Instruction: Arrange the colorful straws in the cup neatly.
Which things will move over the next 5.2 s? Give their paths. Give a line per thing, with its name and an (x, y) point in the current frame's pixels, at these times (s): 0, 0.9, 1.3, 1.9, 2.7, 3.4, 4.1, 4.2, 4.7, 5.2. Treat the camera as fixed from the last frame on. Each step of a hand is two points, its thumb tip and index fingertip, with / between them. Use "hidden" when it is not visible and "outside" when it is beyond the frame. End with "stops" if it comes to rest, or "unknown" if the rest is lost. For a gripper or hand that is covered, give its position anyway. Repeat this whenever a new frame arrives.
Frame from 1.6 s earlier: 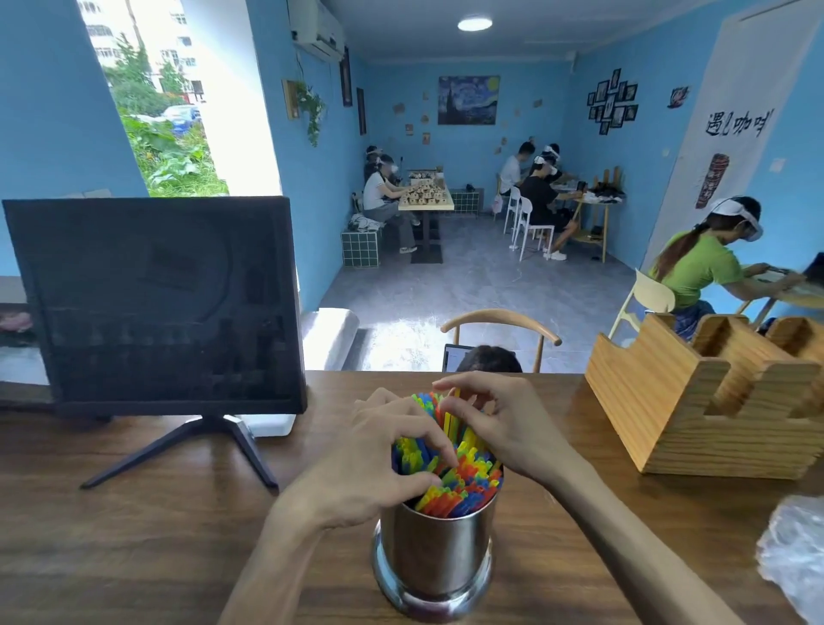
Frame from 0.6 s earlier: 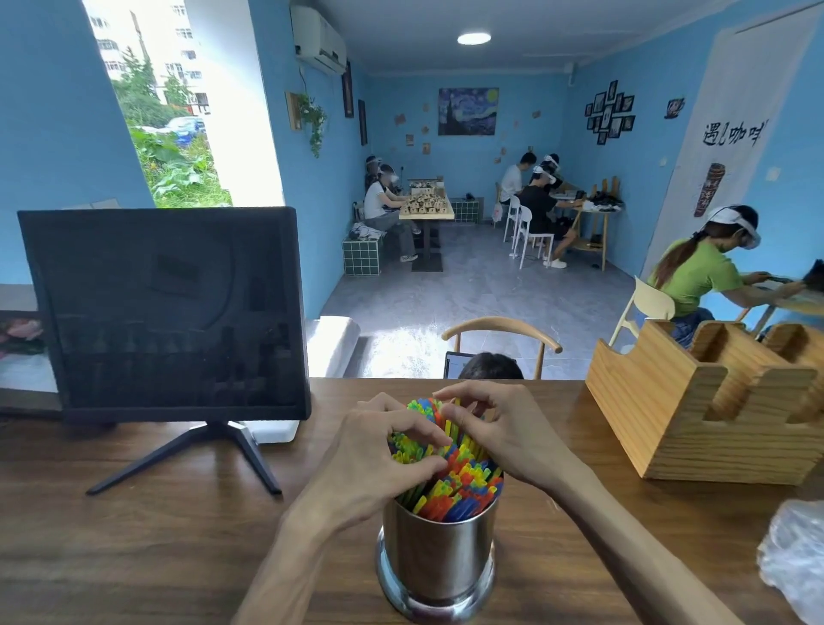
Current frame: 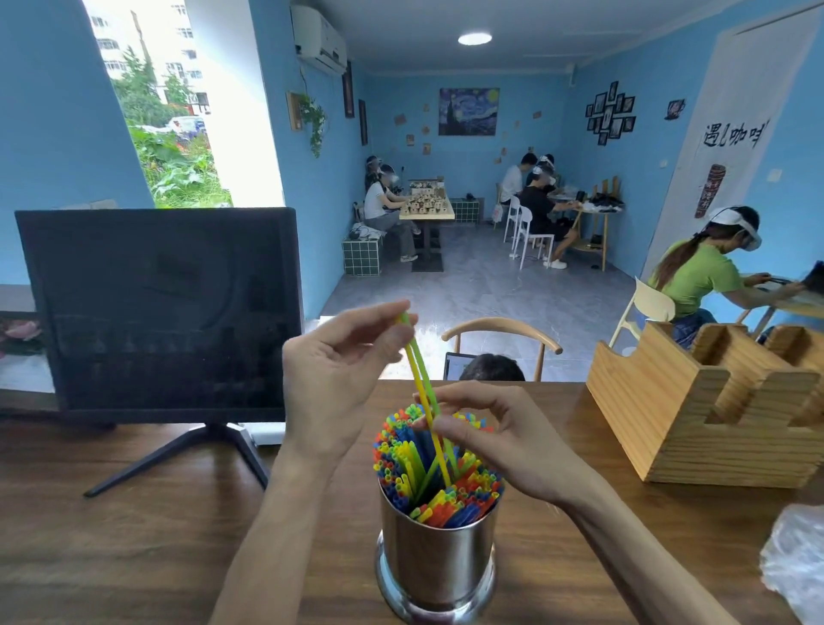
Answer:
yellow straw: (429, 412) (398, 298) (439, 284) (471, 372) (406, 351) (431, 392) (484, 355) (487, 356) hidden hidden
green straw: (429, 393) (540, 314) (490, 373) (478, 375) (479, 370) (424, 373) (490, 348) (494, 348) hidden hidden
left hand: (410, 326)/(402, 300) (298, 310)/(288, 325) (385, 364)/(381, 355) (446, 453)/(434, 431) (380, 374)/(375, 348) (412, 365)/(403, 345) (412, 415)/(404, 403) (425, 429)/(416, 410) (396, 410)/(390, 414) (399, 415)/(402, 387)
right hand: (433, 417)/(419, 400) (616, 268)/(598, 261) (532, 298)/(511, 286) (503, 304)/(500, 268) (463, 310)/(470, 263) (429, 374)/(414, 350) (537, 310)/(509, 313) (534, 301)/(520, 291) (434, 417)/(432, 409) (418, 412)/(410, 374)

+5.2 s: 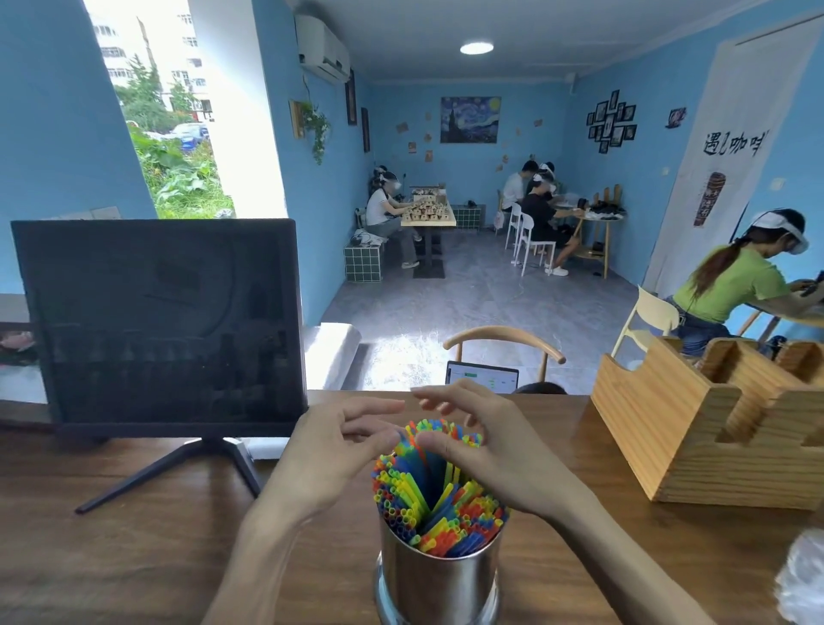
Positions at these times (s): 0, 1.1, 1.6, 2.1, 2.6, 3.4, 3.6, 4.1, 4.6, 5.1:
pair of green and red straws: hidden (420, 360) (459, 418) hidden hidden hidden hidden hidden hidden hidden
red straw: hidden hidden hidden hidden (417, 405) (480, 410) hidden hidden hidden hidden
left hand: (399, 435)/(402, 405) (303, 337)/(298, 333) (397, 411)/(400, 404) (417, 420)/(421, 426) (391, 335)/(392, 330) (402, 410)/(406, 408) (414, 412)/(420, 407) (454, 446)/(464, 427) (449, 445)/(459, 428) (451, 441)/(465, 436)
right hand: (419, 433)/(411, 392) (474, 372)/(457, 353) (450, 379)/(459, 322) (428, 443)/(429, 447) (423, 419)/(409, 375) (482, 356)/(498, 310) (433, 447)/(435, 445) (494, 445)/(479, 436) (505, 450)/(489, 438) (501, 476)/(503, 464)

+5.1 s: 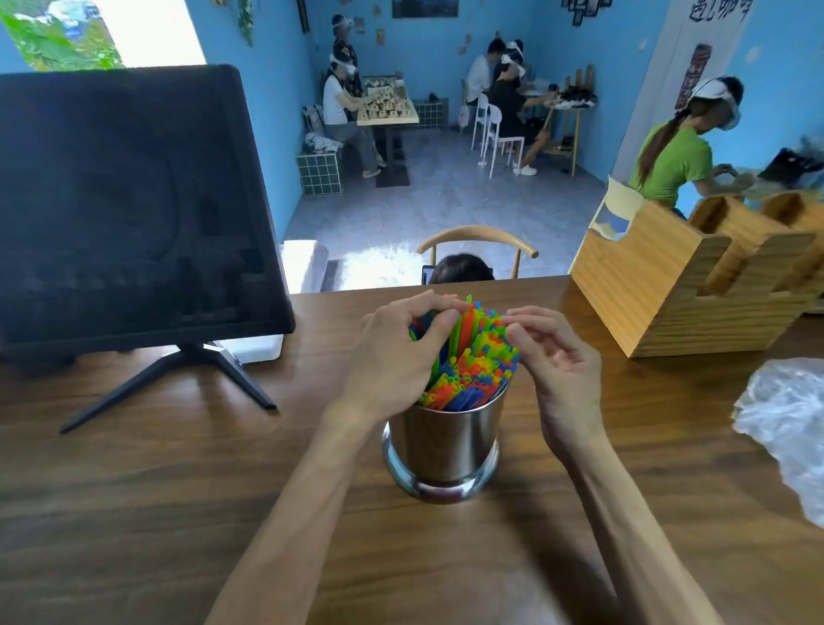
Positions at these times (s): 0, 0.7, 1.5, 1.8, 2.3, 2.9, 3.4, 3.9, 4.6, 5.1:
yellow straw: hidden (395, 206) (457, 316) hidden hidden hidden hidden hidden hidden hidden
left hand: (456, 305)/(469, 301) (439, 222)/(444, 223) (448, 331)/(448, 320) (436, 346)/(444, 303) (480, 348)/(485, 296) (487, 358)/(489, 293) (464, 333)/(471, 316) (451, 323)/(467, 314) (449, 318)/(466, 310) (455, 315)/(466, 309)
right hand: (511, 331)/(511, 320) (481, 261)/(453, 254) (452, 286)/(470, 263) (464, 318)/(450, 312) (479, 331)/(498, 290) (508, 327)/(472, 319) (495, 362)/(506, 322) (501, 343)/(499, 330) (494, 346)/(489, 330) (471, 336)/(476, 314)

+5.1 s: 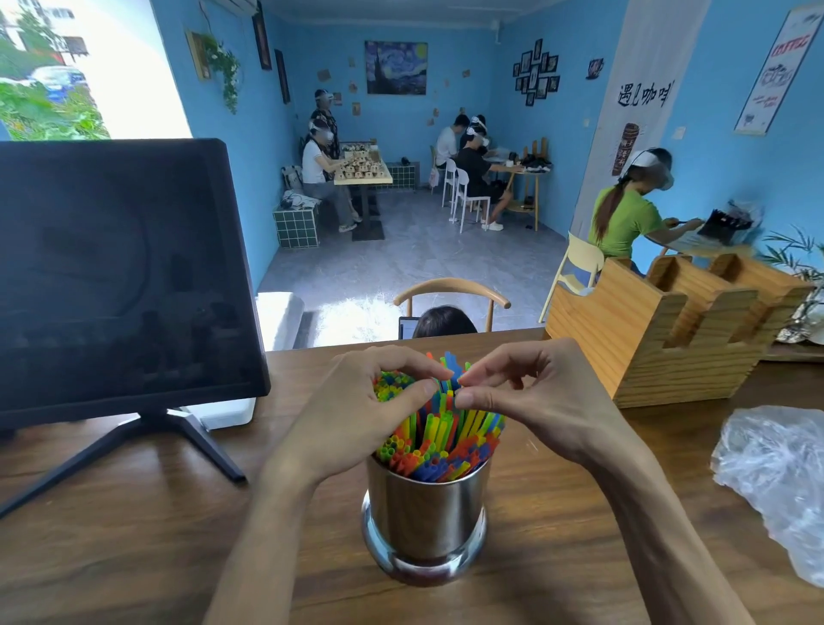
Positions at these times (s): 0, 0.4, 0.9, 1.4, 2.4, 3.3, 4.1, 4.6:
yellow straw: hidden (458, 378) (414, 325) (526, 326) hidden hidden hidden hidden
green straw: hidden hidden hidden hidden hidden (375, 370) (514, 352) hidden
left hand: (439, 379)/(450, 372) (458, 393)/(459, 386) (380, 322)/(381, 310) (429, 371)/(423, 365) (456, 452)/(459, 434) (295, 298)/(309, 303) (432, 381)/(418, 380) (413, 353)/(420, 345)
right hand: (457, 402)/(460, 378) (440, 317)/(463, 279) (536, 319)/(489, 327) (578, 261)/(619, 245) (460, 349)/(446, 369) (427, 396)/(409, 379) (540, 282)/(588, 257) (420, 337)/(418, 343)

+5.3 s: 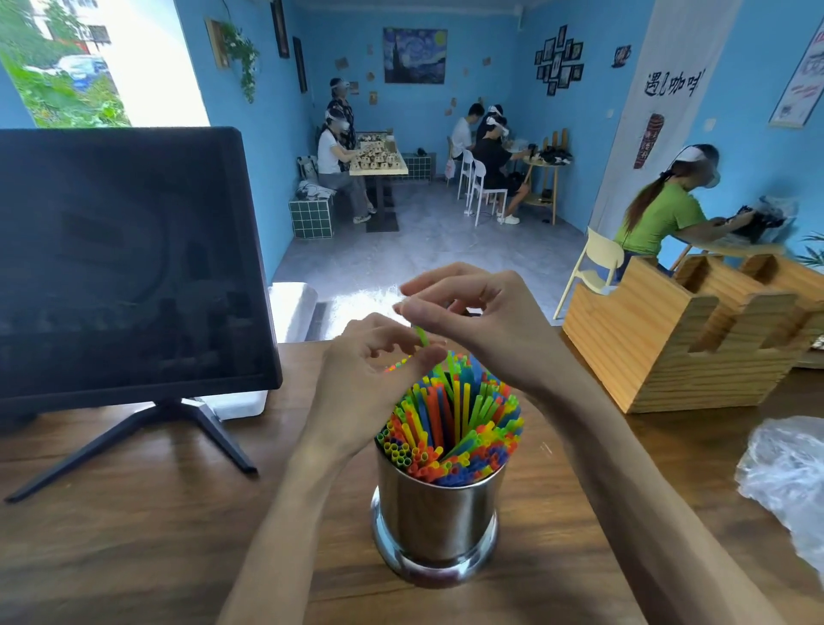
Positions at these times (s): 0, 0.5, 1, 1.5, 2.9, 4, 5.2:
green straw: (426, 343) (442, 313) (471, 378) hidden hidden hidden hidden
left hand: (443, 341)/(435, 344) (412, 318)/(403, 312) (438, 357)/(446, 356) (451, 369)/(465, 372) (488, 360)/(497, 324) (506, 386)/(499, 338) (459, 377)/(452, 377)
right hand: (407, 302)/(401, 307) (510, 303)/(501, 307) (467, 339)/(476, 316) (499, 339)/(481, 356) (438, 329)/(434, 310) (454, 326)/(460, 287) (457, 369)/(456, 367)

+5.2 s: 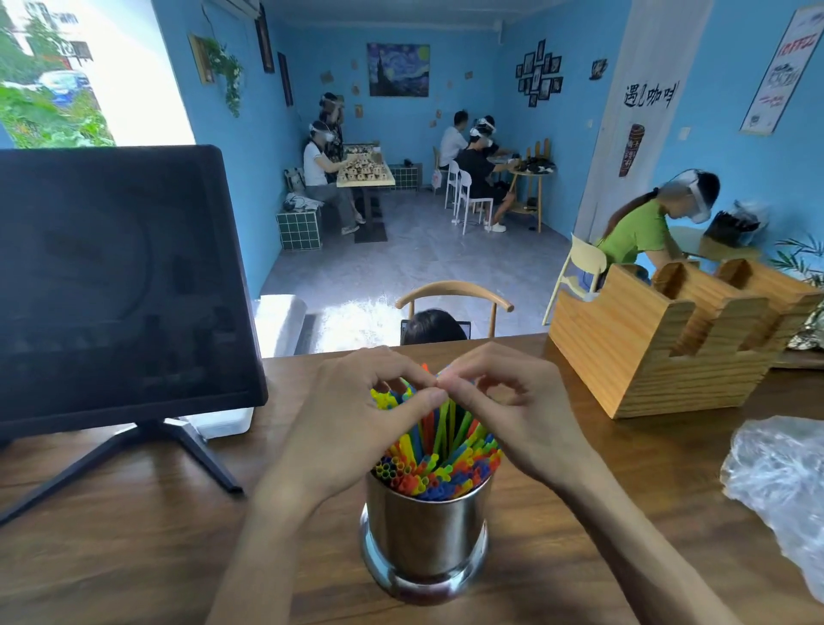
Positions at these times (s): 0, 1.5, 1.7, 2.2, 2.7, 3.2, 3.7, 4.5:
green straw: hidden (481, 395) (475, 388) (443, 402) hidden hidden hidden hidden
left hand: (442, 390)/(436, 390) (470, 395)/(466, 384) (492, 389)/(480, 382) (442, 387)/(430, 350) (470, 422)/(470, 393) (463, 457)/(470, 424) (462, 457)/(477, 426) (514, 451)/(489, 414)
right hand: (441, 381)/(440, 380) (471, 365)/(473, 373) (469, 350)/(458, 354) (494, 441)/(488, 429) (495, 429)/(489, 418) (517, 436)/(500, 419) (501, 431)/(483, 422) (499, 368)/(522, 349)

